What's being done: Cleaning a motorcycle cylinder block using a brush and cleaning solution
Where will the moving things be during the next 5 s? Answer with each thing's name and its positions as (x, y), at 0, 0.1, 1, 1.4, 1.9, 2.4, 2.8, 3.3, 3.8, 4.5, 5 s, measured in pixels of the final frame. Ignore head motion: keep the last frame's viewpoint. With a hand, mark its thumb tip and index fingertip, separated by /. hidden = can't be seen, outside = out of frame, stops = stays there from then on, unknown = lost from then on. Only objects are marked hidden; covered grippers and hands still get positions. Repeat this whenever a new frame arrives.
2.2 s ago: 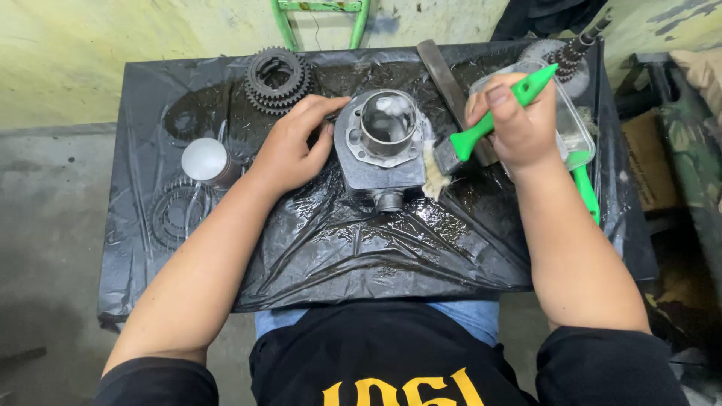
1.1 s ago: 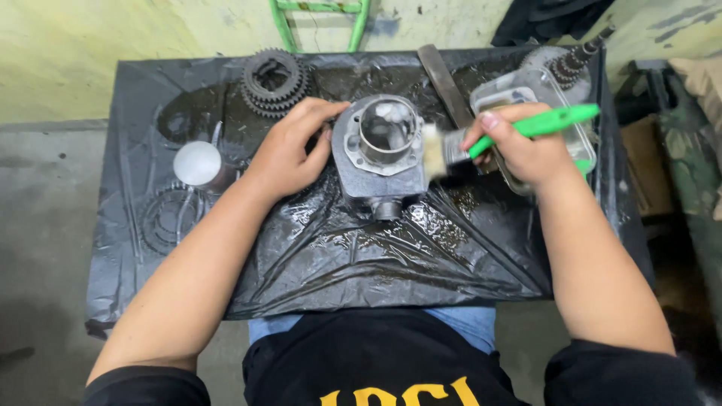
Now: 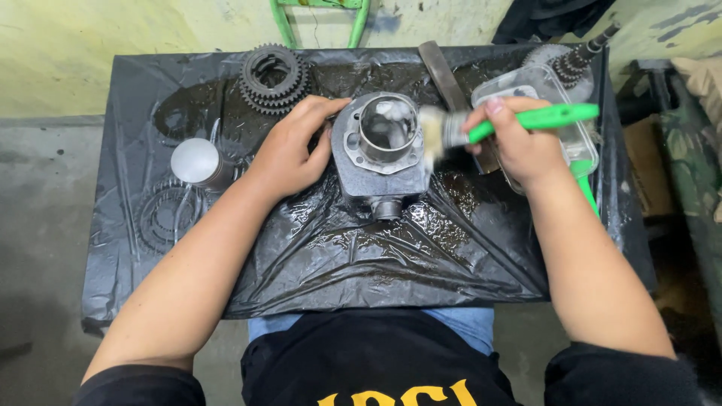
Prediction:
green-handled paintbrush: (505, 123) (502, 121) (504, 133) (501, 116) (500, 119) (493, 113) (495, 113) (489, 112) (480, 103) (481, 105) (491, 103)
right hand: (489, 100)/(464, 127) (483, 97)/(460, 123) (481, 116)/(464, 146) (484, 91)/(462, 116) (484, 93)/(461, 118) (478, 90)/(455, 111) (479, 90)/(459, 118) (475, 87)/(453, 114) (470, 77)/(446, 104) (472, 78)/(450, 102) (476, 79)/(454, 101)

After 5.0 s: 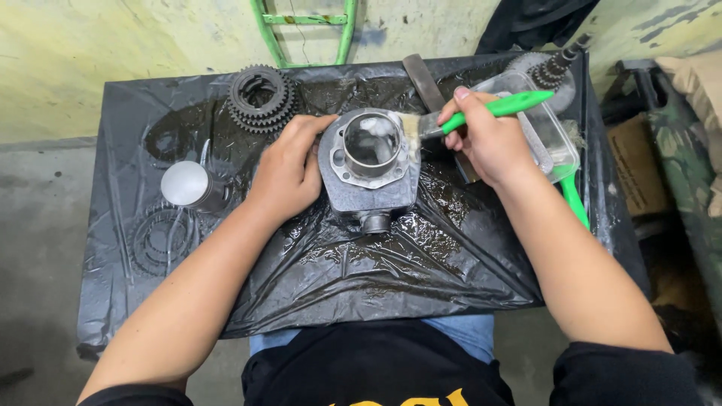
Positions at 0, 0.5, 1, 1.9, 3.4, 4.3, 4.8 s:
green-handled paintbrush: (474, 114) (472, 114) (468, 118) (486, 141) (488, 148) (489, 145) (488, 140)
right hand: (458, 92)/(438, 114) (456, 92)/(439, 117) (452, 94)/(433, 119) (458, 124)/(450, 155) (460, 131)/(450, 162) (459, 124)/(449, 154) (461, 124)/(450, 154)

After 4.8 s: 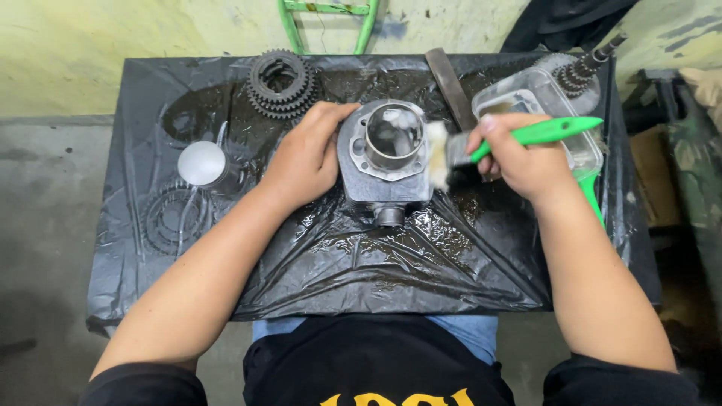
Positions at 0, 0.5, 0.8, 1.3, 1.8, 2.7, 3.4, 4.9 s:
green-handled paintbrush: (511, 139) (503, 154) (505, 153) (501, 162) (504, 157) (506, 158) (509, 149) (508, 139)
left hand: (332, 135)/(359, 107) (329, 134)/(359, 107) (329, 134)/(359, 105) (332, 135)/(360, 107) (356, 209)/(355, 106) (368, 226)/(358, 98) stops
right hand: (484, 121)/(470, 151) (468, 142)/(465, 175) (472, 140)/(464, 171) (466, 149)/(462, 181) (468, 143)/(464, 176) (473, 146)/(468, 178) (478, 135)/(470, 166) (482, 122)/(468, 151)

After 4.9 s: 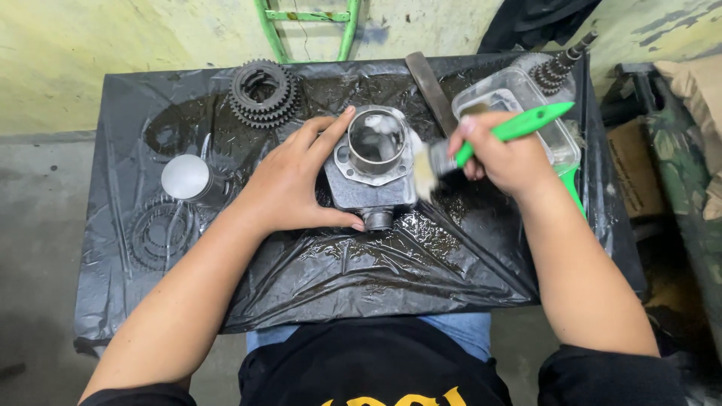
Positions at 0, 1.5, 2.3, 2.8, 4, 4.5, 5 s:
green-handled paintbrush: (489, 139) (491, 127) (488, 159) (496, 187) (489, 196) (491, 189) (492, 184)
right hand: (462, 123)/(451, 153) (472, 101)/(452, 130) (456, 152)/(445, 173) (478, 173)/(461, 180) (469, 186)/(455, 200) (476, 172)/(456, 187) (477, 168)/(457, 180)

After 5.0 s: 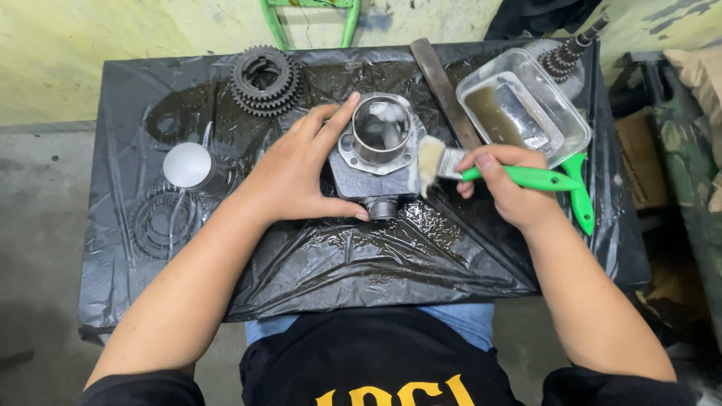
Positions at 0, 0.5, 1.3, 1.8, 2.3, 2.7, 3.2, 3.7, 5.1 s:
right hand: (481, 156)/(461, 169) (480, 167)/(461, 184) (472, 172)/(458, 190) (484, 147)/(461, 162) (476, 168)/(460, 186) (484, 149)/(463, 164) (481, 157)/(462, 173) (475, 170)/(460, 187) (479, 159)/(459, 176)

